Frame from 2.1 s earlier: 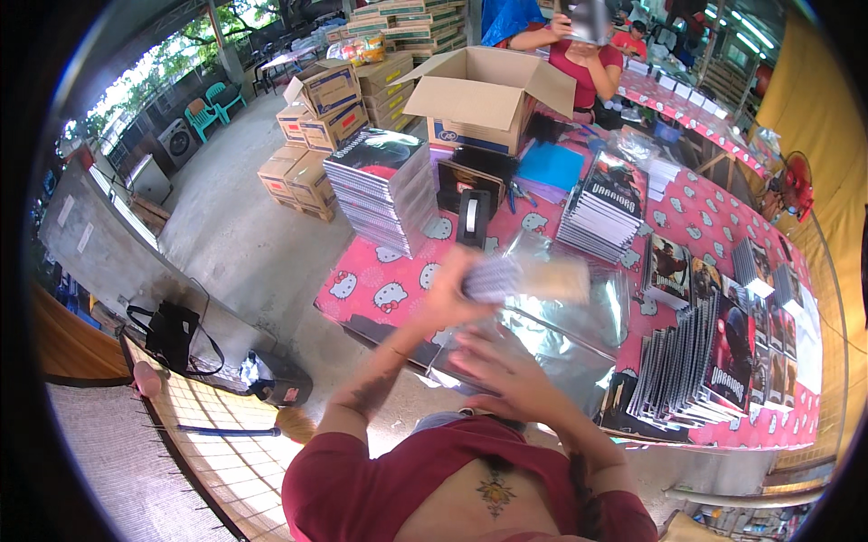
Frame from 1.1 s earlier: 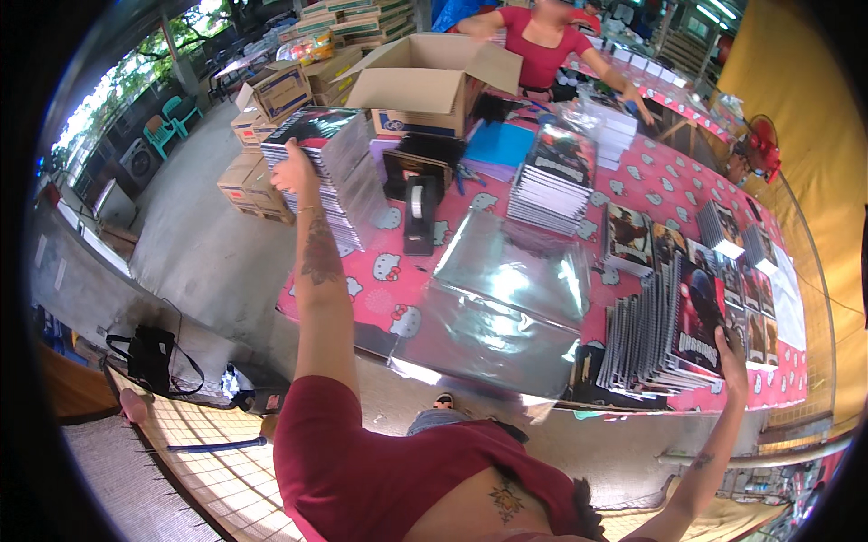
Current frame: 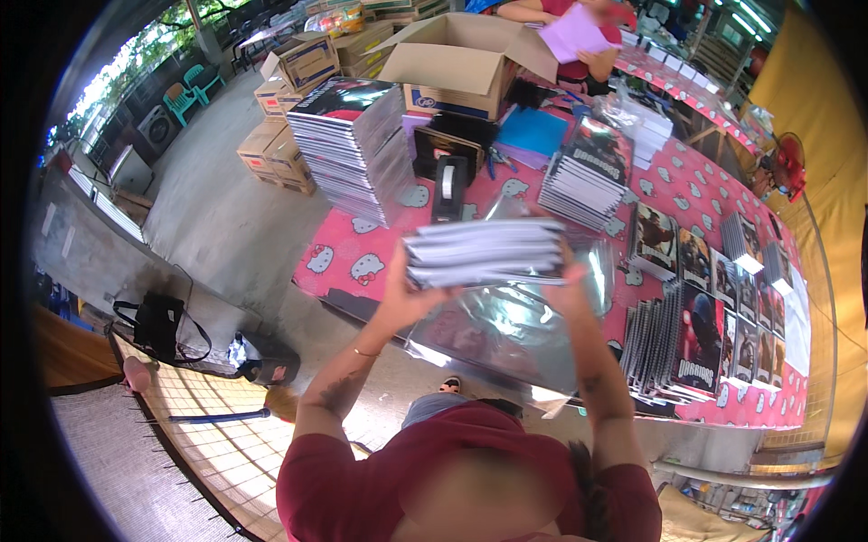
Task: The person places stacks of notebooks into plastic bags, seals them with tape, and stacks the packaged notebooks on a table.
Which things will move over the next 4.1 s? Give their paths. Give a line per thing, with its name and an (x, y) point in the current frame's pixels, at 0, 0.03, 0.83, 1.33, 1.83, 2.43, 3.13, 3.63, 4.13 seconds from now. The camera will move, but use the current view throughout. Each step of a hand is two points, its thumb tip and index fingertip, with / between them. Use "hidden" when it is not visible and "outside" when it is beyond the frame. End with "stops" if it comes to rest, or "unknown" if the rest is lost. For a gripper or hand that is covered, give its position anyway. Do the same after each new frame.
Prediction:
stack of Warriors spiral notebooks: (484, 253) (465, 249) (389, 246) (396, 238) (410, 238) (539, 293) stops
clear plastic wrapping sheet: (522, 309) (522, 309) (522, 309) (522, 309) (522, 309) (522, 309) (527, 300) (531, 298) (541, 286)
left hand: (455, 289)/(431, 239) (439, 285)/(416, 238) (381, 274)/(360, 235) (413, 274)/(385, 212) (398, 262)/(377, 227) (525, 279)/(496, 278) (450, 343)/(449, 334) (465, 323)/(464, 317) (486, 244)/(483, 245)
right hand: (590, 269)/(532, 211) (564, 262)/(510, 209) (400, 265)/(421, 223) (400, 265)/(417, 225) (414, 261)/(436, 220) (570, 309)/(564, 314) (537, 383)/(539, 377) (547, 372)/(548, 366) (489, 331)/(507, 304)

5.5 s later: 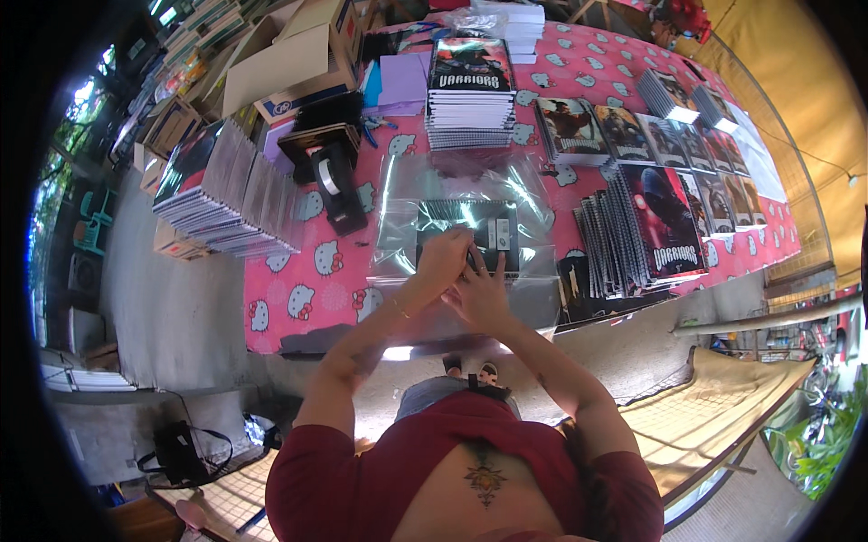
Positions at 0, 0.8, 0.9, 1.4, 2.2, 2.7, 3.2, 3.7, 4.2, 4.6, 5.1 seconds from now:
stack of Warriors spiral notebooks: (468, 237) (464, 239) (464, 235) (465, 238) (462, 237) (464, 236) (470, 238) (453, 208) (460, 224) (450, 236) (444, 236)
clear plastic wrapping sheet: (465, 233) (462, 227) (463, 227) (467, 235) (461, 236) (458, 234) (463, 229) (449, 200) (458, 215) (450, 222) (451, 223)
left hand: (467, 242)/(470, 234) (466, 249)/(468, 236) (468, 249)/(469, 237) (368, 244)/(360, 233) (412, 243)/(412, 244) (465, 251)/(437, 261) (431, 261)/(431, 244) (433, 225)/(401, 175) (443, 234)/(412, 182) (324, 187)/(316, 186) (344, 229)/(347, 227)
right hand: (447, 296)/(447, 267) (513, 231)/(532, 216) (493, 257)/(507, 220) (480, 284)/(481, 248) (476, 285)/(477, 251) (474, 271)/(475, 240) (491, 160)/(491, 177) (478, 219)/(488, 169) (491, 229)/(502, 157) (447, 191)/(457, 161) (429, 236)/(431, 195)

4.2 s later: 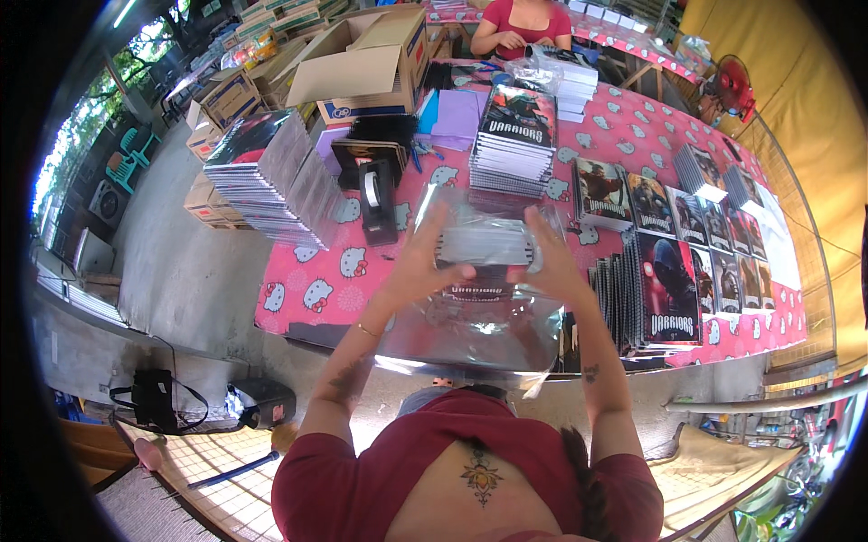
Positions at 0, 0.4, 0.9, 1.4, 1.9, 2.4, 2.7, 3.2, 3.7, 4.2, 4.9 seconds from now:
stack of Warriors spiral notebooks: (484, 257) (473, 265) (468, 264) (465, 260) (480, 260) (480, 261) (481, 265) (491, 262) (483, 260) stops
clear plastic wrapping sheet: (484, 251) (472, 255) (468, 254) (463, 250) (479, 247) (485, 250) (485, 255) (495, 250) (484, 246) (484, 243) (483, 252)
left hand: (467, 263)/(451, 211) (370, 194)/(363, 191) (378, 238)/(380, 237) (402, 225)/(408, 213) (448, 221)/(454, 218) (470, 229)/(476, 224) (483, 242)/(492, 229) (480, 259)/(490, 223) (476, 202)/(471, 193) (464, 228)/(462, 190) (463, 241)/(469, 225)
right hand: (510, 269)/(535, 207) (479, 225)/(494, 201) (454, 261)/(465, 226) (437, 256)/(452, 226) (493, 204)/(495, 183) (524, 270)/(542, 227) (496, 300)/(480, 258) (490, 210)/(488, 186) (493, 231)/(490, 193) (488, 196)/(483, 190) (496, 252)/(488, 216)

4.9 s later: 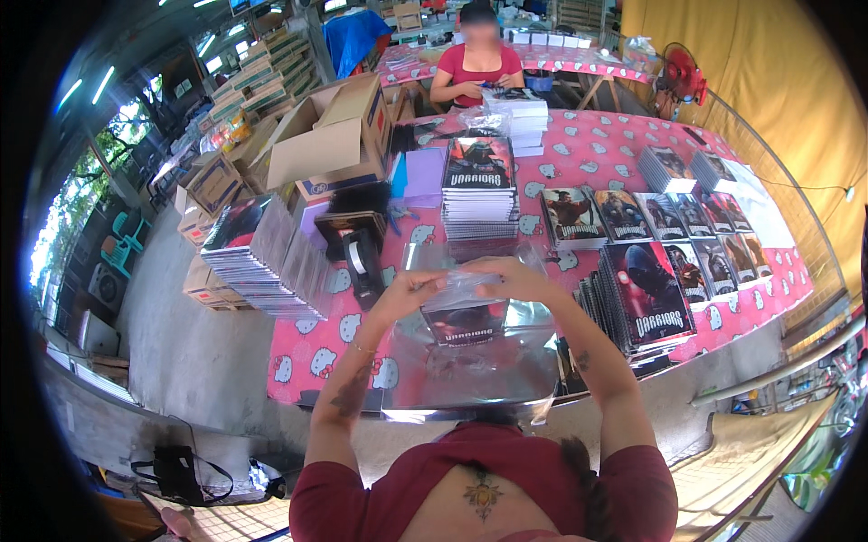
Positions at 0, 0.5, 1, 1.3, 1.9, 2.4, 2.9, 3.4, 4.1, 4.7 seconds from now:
stack of Warriors spiral notebooks: (465, 309) (464, 311) (466, 309) (467, 309) (467, 309) (460, 310) (469, 306) (486, 292) (459, 315) (458, 313)
clear plastic wrapping sheet: (465, 298) (463, 303) (465, 300) (466, 300) (466, 301) (460, 302) (473, 297) (485, 284) (454, 306) (454, 303)
left hand: (444, 291)/(447, 276) (444, 306)/(447, 290) (456, 282)/(457, 275) (381, 268)/(378, 268) (356, 304)/(354, 303) (455, 286)/(454, 284) (475, 318)/(463, 265) (432, 339)/(406, 303) (365, 286)/(367, 288) (396, 284)/(398, 275)
right hand: (476, 295)/(464, 265) (478, 304)/(479, 292) (476, 284)/(473, 271) (477, 280)/(475, 269) (477, 281)/(475, 268) (473, 284)/(472, 265) (462, 334)/(461, 307) (505, 316)/(505, 300) (448, 305)/(448, 281) (429, 303)/(434, 278)

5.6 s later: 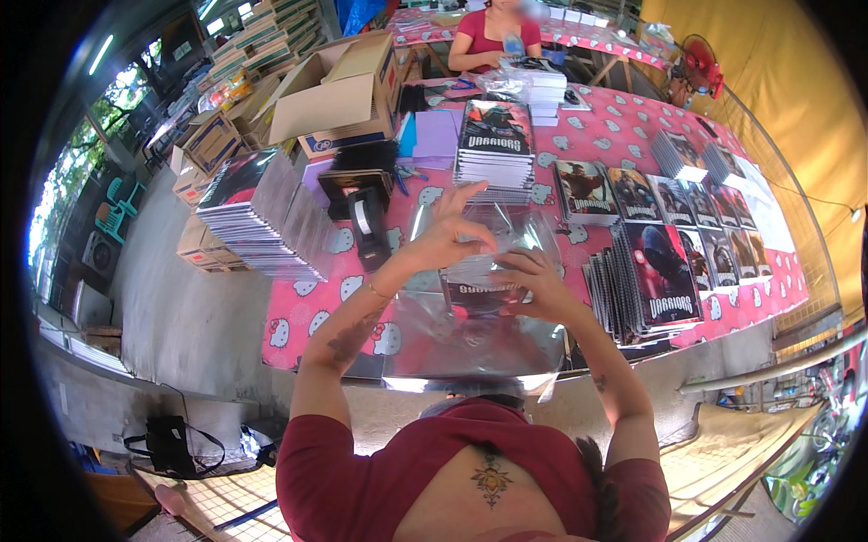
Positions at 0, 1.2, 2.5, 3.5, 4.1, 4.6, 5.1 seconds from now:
stack of Warriors spiral notebooks: (484, 280) (485, 283) (485, 277) (488, 280) (481, 280) (476, 278) (226, 146)
clear plastic wrapping sheet: (484, 270) (484, 271) (485, 267) (487, 273) (481, 275) (476, 274) (226, 146)
left hand: (485, 252)/(490, 250) (462, 264)/(470, 242) (481, 218)/(481, 224) (364, 264)/(362, 267) (469, 263)/(477, 263) (455, 296)/(441, 268) (202, 159)/(196, 182)
right hand: (506, 313)/(500, 275) (501, 263)/(487, 237) (497, 256)/(493, 236) (500, 254)/(497, 238) (496, 258)/(495, 229) (507, 271)/(512, 251) (697, 246)/(703, 233)

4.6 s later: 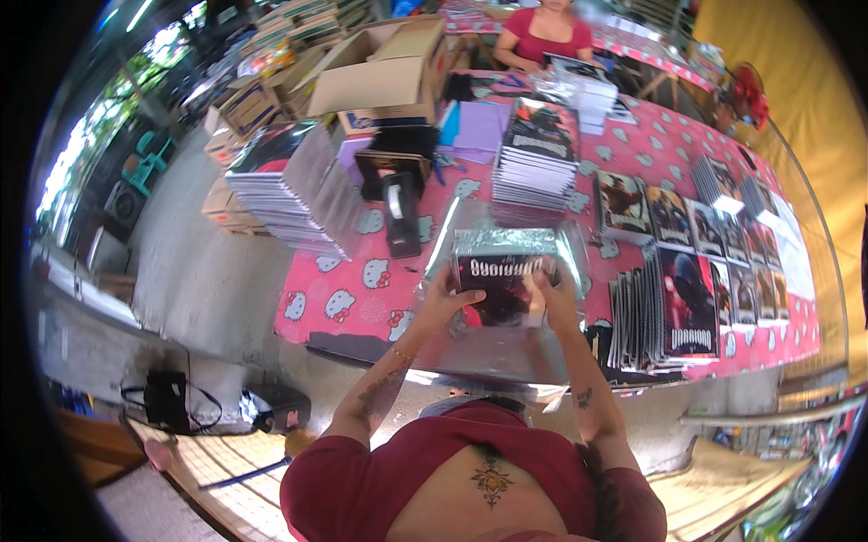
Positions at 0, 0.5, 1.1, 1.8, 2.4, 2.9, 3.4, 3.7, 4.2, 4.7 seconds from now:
stack of Warriors spiral notebooks: (502, 279) (259, 115) (262, 136) stops
clear plastic wrapping sheet: (502, 275) (259, 115) (262, 136) stops
stack of Warriors spiral notebooks: (685, 305) (685, 305) (687, 303) (674, 308) (357, 279) (352, 288) (345, 285) (350, 280) (375, 279) (507, 288)
left hand: (478, 295)/(467, 264) (232, 126)/(225, 149) (538, 254)/(534, 239) (611, 335)/(639, 330) (348, 313)/(334, 285) (340, 309)/(318, 276) (378, 312)/(349, 256) (362, 308)/(323, 252) (359, 298)/(334, 270) (487, 280)/(465, 289)
right hand: (534, 277)/(541, 257) (725, 279)/(732, 266) (708, 296)/(703, 301) (702, 287)/(686, 273) (378, 299)/(392, 238) (355, 303)/(372, 254) (362, 305)/(376, 257) (360, 302)/(374, 258) (409, 294)/(434, 247) (545, 294)/(548, 301)

